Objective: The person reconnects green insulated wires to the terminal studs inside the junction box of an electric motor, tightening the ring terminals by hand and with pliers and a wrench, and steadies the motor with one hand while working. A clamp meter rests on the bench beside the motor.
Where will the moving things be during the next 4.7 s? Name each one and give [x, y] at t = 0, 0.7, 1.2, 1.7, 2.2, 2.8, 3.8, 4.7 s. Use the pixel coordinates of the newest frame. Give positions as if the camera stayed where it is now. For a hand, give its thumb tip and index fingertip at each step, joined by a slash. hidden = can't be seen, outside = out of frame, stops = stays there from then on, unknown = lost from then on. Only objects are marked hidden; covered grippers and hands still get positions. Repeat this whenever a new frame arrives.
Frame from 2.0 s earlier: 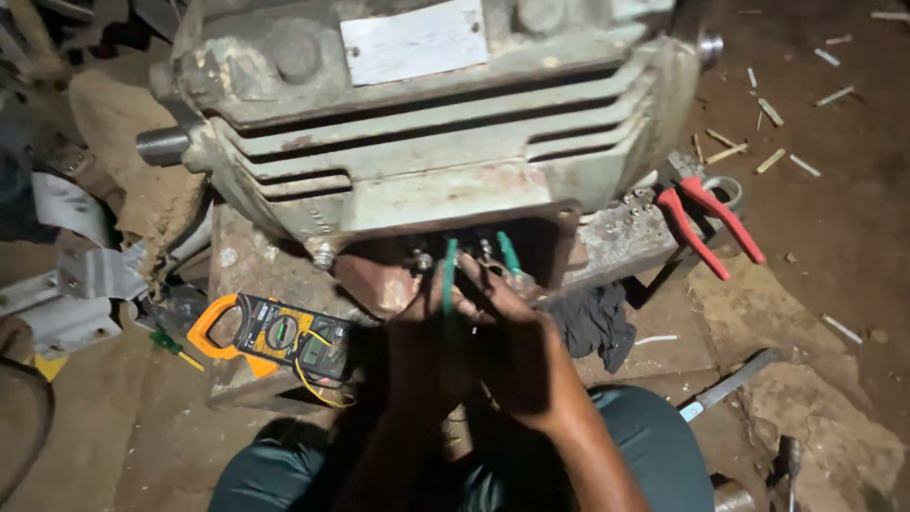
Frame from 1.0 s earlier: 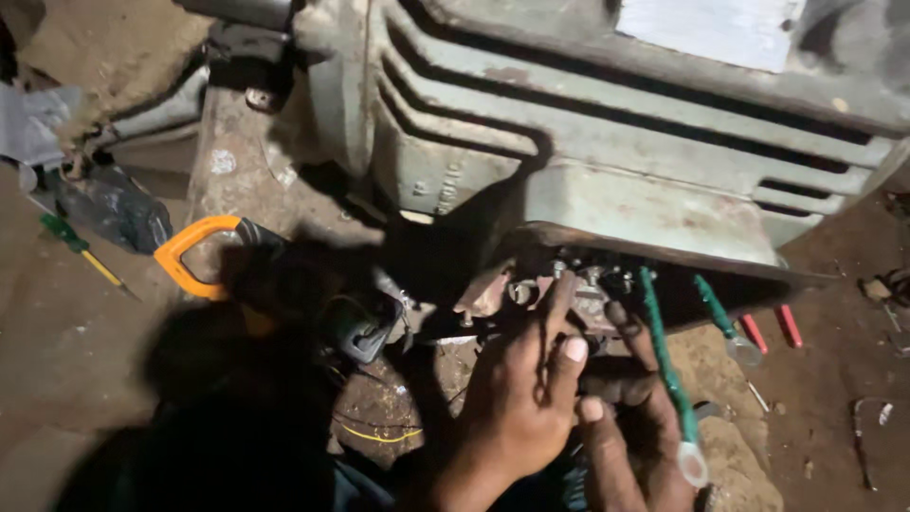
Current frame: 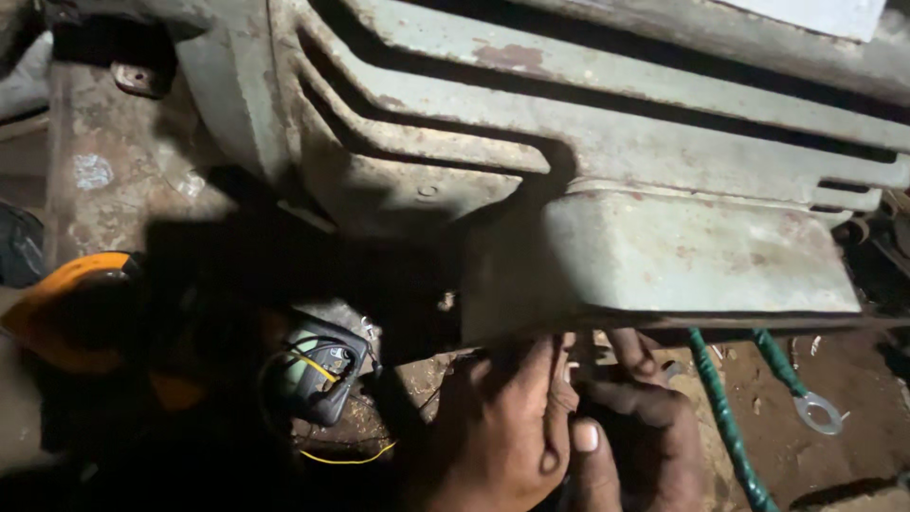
red-handled pliers: [764, 279] [764, 279] [764, 279] [714, 223] [683, 411] [609, 409] [629, 421] [619, 415]
small metal ring wrench: [552, 405] hidden hidden hidden [499, 295] [518, 318] [528, 319] [529, 327]
left hand: [563, 375]/[570, 341] [597, 423]/[604, 355] [526, 438]/[526, 378] [498, 429]/[493, 359] [542, 309]/[523, 235] [532, 321]/[546, 248] [525, 333]/[552, 251] [543, 331]/[551, 249]
right hand: [581, 411]/[603, 386] [565, 431]/[593, 376] [673, 384]/[704, 352] [716, 252]/[751, 219] [640, 434]/[629, 386] outside/[586, 416] outside/[608, 407] outside/[594, 408]

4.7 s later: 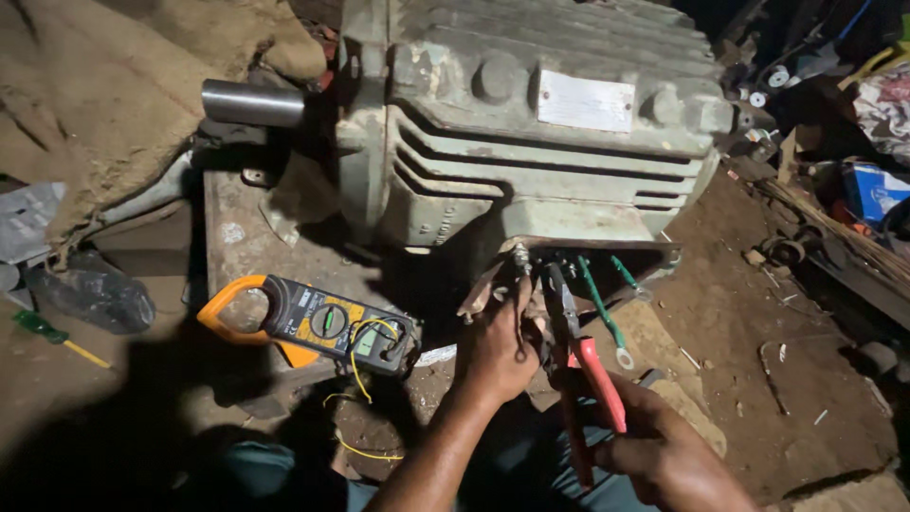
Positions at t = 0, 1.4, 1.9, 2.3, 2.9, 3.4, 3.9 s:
red-handled pliers: [579, 361] [668, 362] [709, 265] [732, 261] [752, 286] stops
small metal ring wrench: [518, 324] hidden hidden hidden hidden [488, 340] hidden
left hand: [529, 327]/[525, 266] [457, 419]/[452, 398] [437, 430]/[432, 411] [432, 444]/[428, 425] [428, 424]/[423, 404] [481, 363]/[480, 335] [530, 270]/[508, 270]
right hand: [608, 458]/[571, 377] [629, 423]/[627, 388] [642, 279]/[645, 256] [629, 256]/[625, 248] [615, 247]/[613, 248] [553, 298]/[553, 291] [542, 272]/[545, 269]

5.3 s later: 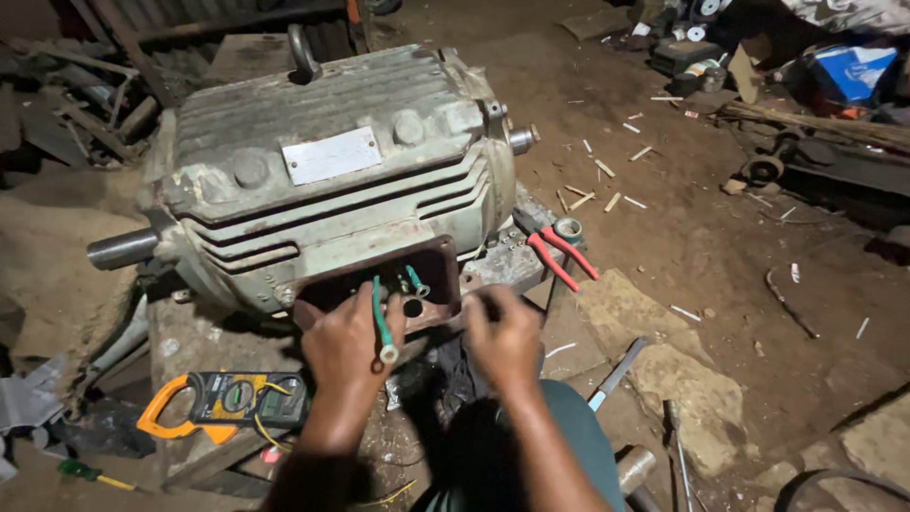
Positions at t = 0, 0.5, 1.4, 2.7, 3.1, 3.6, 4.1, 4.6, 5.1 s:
left hand: [393, 298]/[376, 300] [306, 125]/[239, 73] [341, 133]/[277, 89] [335, 137]/[274, 89] [334, 138]/[271, 84] [334, 138]/[273, 86] [336, 132]/[271, 76] [333, 137]/[278, 89] [335, 135]/[276, 83]
right hand: [471, 293]/[478, 292] [508, 234]/[508, 236] [514, 232]/[514, 219] [418, 311]/[419, 291] [418, 295]/[425, 300] [411, 346]/[426, 305] [408, 334]/[426, 298] [427, 292]/[439, 302] [413, 343]/[428, 302]

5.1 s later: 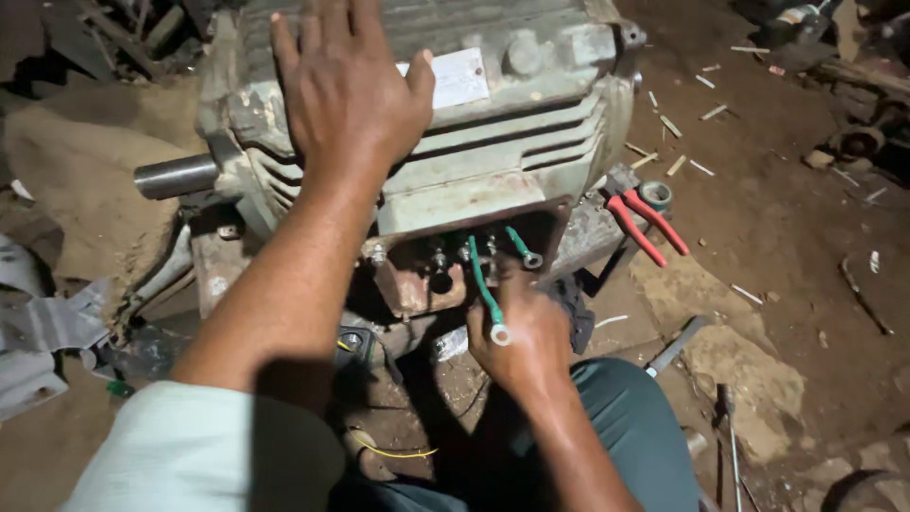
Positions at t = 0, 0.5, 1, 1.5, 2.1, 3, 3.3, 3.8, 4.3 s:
red-handled pliers: [633, 212] [633, 212] [633, 212] [633, 212] [633, 212] [633, 212] [627, 208] [628, 193] [561, 381]
small metal nut: [493, 273] [493, 269] hidden hidden [488, 253] hidden hidden hidden hidden
right hand: [481, 307]/[502, 264] [481, 289]/[505, 249] [485, 251]/[503, 258] [488, 248]/[501, 254] [482, 252]/[496, 253] [494, 250]/[505, 251] [617, 237]/[647, 205] [626, 213]/[652, 194] [617, 467]/[554, 391]

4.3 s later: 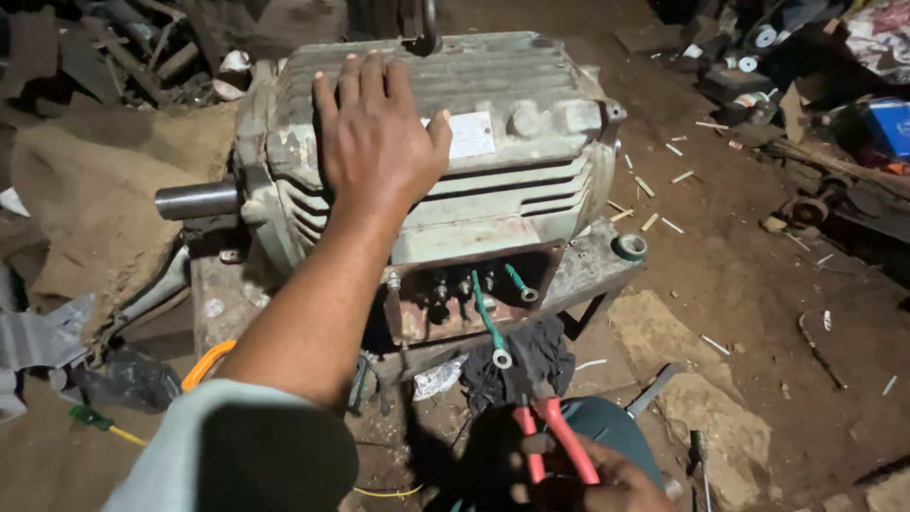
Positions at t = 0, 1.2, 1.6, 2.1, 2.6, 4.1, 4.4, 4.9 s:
red-handled pliers: [545, 420] [523, 370] [527, 372] [527, 358] [525, 368] [521, 355] [522, 361] [533, 367]
left hand: [442, 117]/[395, 63] [423, 324]/[434, 321] [520, 321]/[537, 322] [490, 317]/[527, 337] [532, 319]/[544, 330] [393, 78]/[337, 17] [405, 91]/[356, 54] [395, 91]/[347, 59]
right hand: [597, 508]/[537, 431] [574, 429]/[515, 394] [540, 439]/[581, 376] [530, 441]/[522, 382] [570, 429]/[539, 406] [514, 468]/[549, 381] [520, 477]/[553, 390] [559, 445]/[554, 401]

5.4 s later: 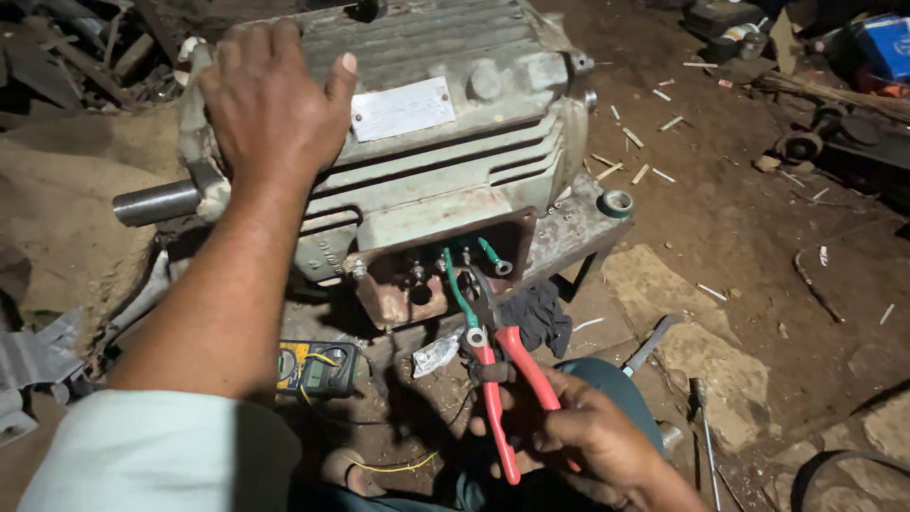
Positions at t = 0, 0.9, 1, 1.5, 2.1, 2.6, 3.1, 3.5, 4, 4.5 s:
red-handled pliers: [500, 356] [492, 358] [485, 367] [488, 337] [494, 341] [498, 340] [494, 343] [488, 341] [498, 339] [501, 349]
left hand: [346, 67]/[288, 29] [345, 67]/[287, 25] [342, 67]/[283, 20] [325, 75]/[278, 39] [330, 70]/[275, 30] stops
right hand: [547, 439]/[492, 366] [548, 442]/[472, 387] [544, 449]/[462, 388] [552, 416]/[473, 366] [551, 409]/[501, 375] [569, 419]/[489, 372] [553, 418]/[486, 374] [552, 411]/[467, 363] [557, 414]/[499, 369] [562, 435]/[477, 372]

